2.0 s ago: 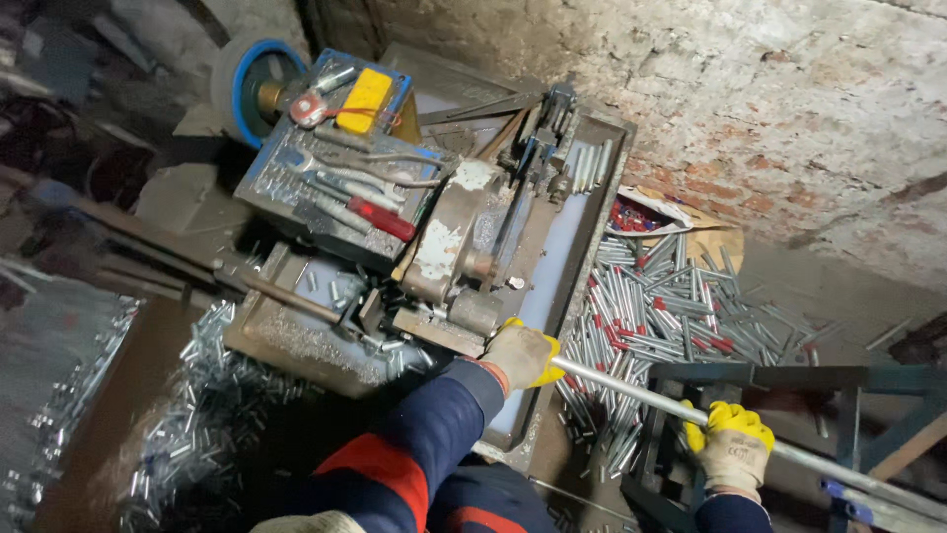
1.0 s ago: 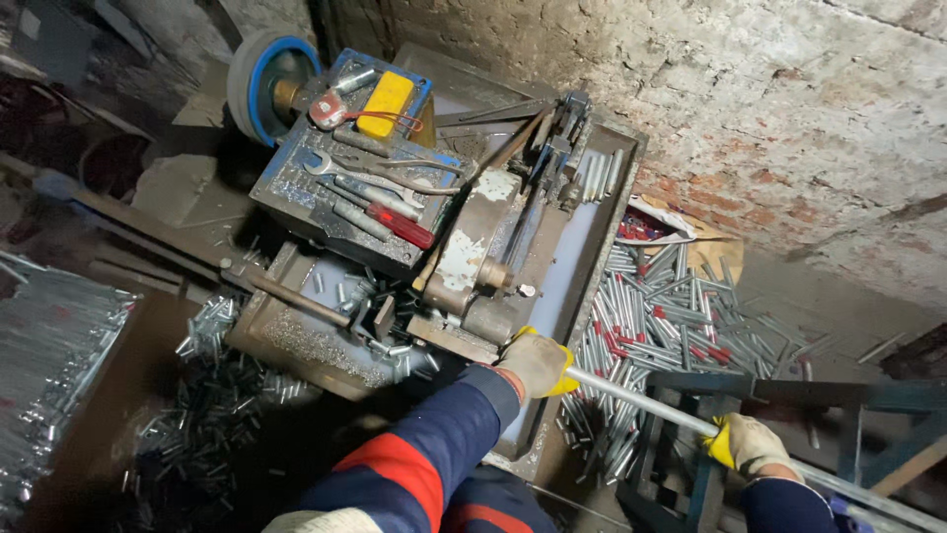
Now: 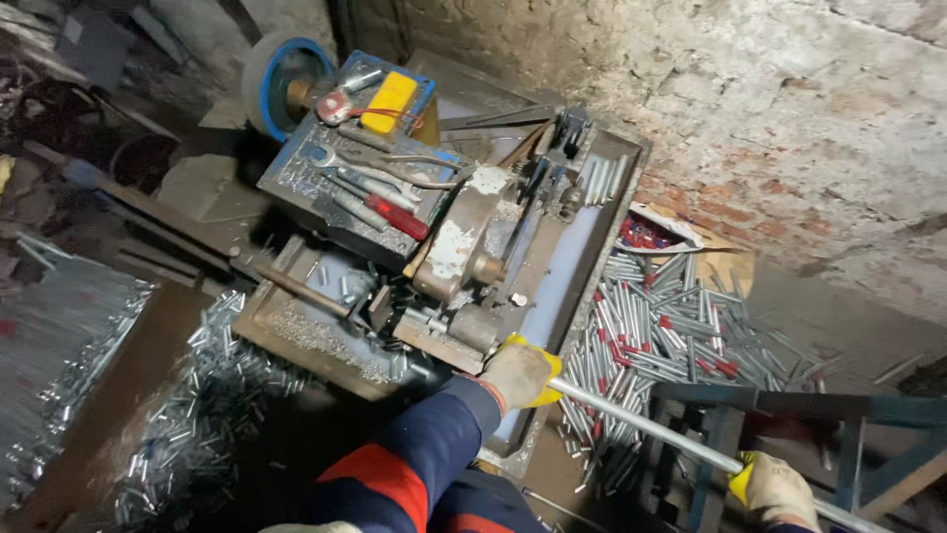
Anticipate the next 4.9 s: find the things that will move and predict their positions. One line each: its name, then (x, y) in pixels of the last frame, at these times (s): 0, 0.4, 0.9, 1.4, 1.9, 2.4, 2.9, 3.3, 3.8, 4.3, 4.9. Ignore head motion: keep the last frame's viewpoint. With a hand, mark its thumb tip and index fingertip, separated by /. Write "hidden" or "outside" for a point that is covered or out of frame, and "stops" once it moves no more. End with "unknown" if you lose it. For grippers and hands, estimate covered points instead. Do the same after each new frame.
left hand: (558, 395)/(542, 381) (560, 391)/(545, 380) (554, 381)/(535, 374) (553, 383)/(544, 374) (557, 388)/(543, 381) (553, 390)/(545, 380) (562, 381)/(546, 371) (551, 393)/(539, 385) (558, 383)/(544, 374) (560, 375)/(546, 368) (556, 387)/(543, 376)
right hand: (729, 479)/(738, 461) (724, 480)/(737, 470) (720, 462)/(725, 452) (717, 462)/(722, 458) (715, 462)/(720, 459) (712, 459)/(722, 460) (681, 443)/(714, 437) (682, 460)/(701, 462) (699, 449)/(711, 448) (691, 438)/(700, 438) (731, 469)/(737, 461)

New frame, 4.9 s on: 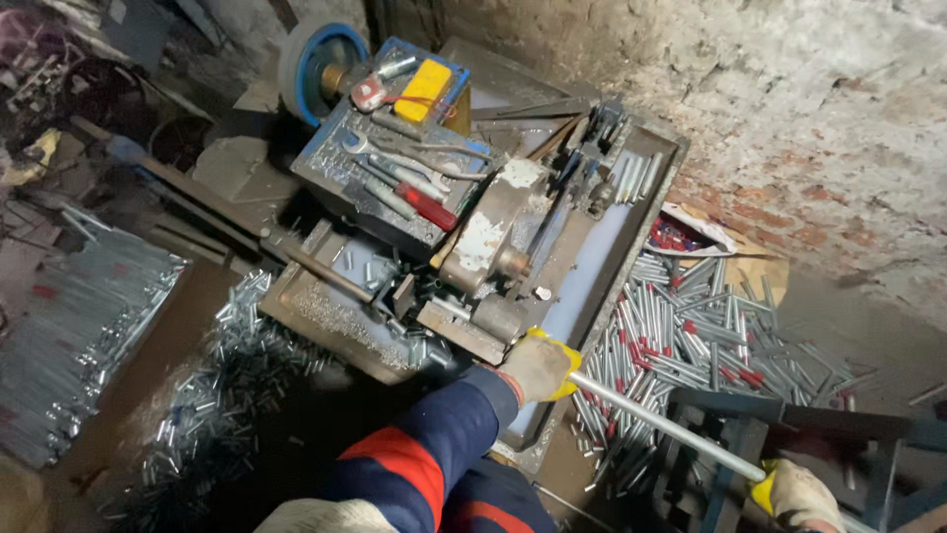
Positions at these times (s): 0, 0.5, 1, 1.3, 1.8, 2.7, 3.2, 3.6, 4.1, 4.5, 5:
right hand: (751, 482)/(757, 474) (725, 470)/(735, 463) (718, 462)/(730, 468) (719, 452)/(730, 466) (729, 470)/(736, 468) (697, 452)/(720, 461) (715, 458)/(731, 458) (715, 461)/(740, 457) (758, 467)/(768, 475) (745, 495)/(768, 480) (745, 465)/(759, 479)

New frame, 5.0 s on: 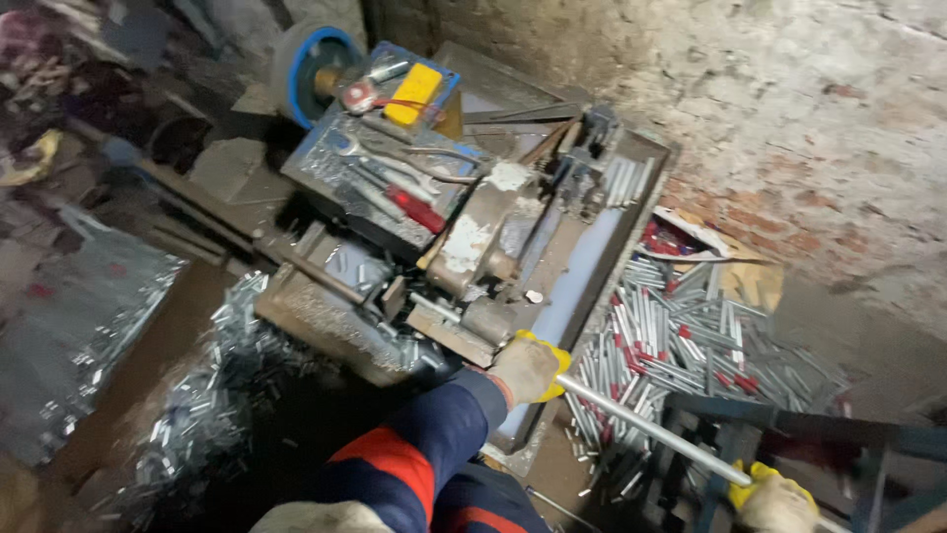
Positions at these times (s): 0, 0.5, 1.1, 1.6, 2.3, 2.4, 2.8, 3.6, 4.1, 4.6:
right hand: (734, 467)/(748, 481) (720, 478)/(722, 474) (721, 476)/(727, 470) (722, 461)/(732, 460) (691, 465)/(718, 473) (709, 462)/(716, 465) (709, 470)/(732, 462) (748, 489)/(753, 486) (722, 473)/(732, 477) (722, 479)/(732, 478)

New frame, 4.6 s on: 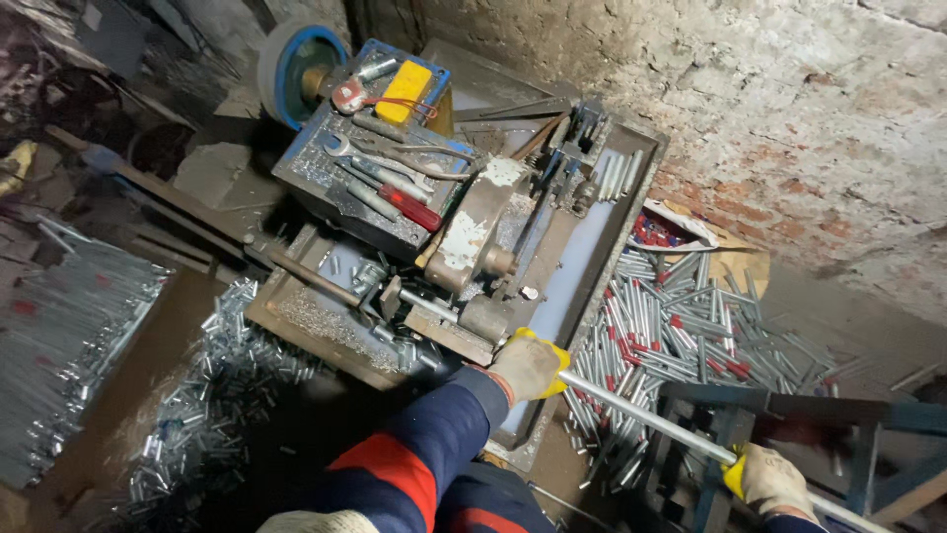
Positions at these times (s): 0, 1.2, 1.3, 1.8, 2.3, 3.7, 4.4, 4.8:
right hand: (726, 467)/(736, 466) (721, 454)/(731, 441) (687, 443)/(723, 440) (687, 457)/(712, 463) (708, 451)/(720, 448) (732, 463)/(741, 465) (714, 464)/(727, 446) (720, 462)/(730, 460)

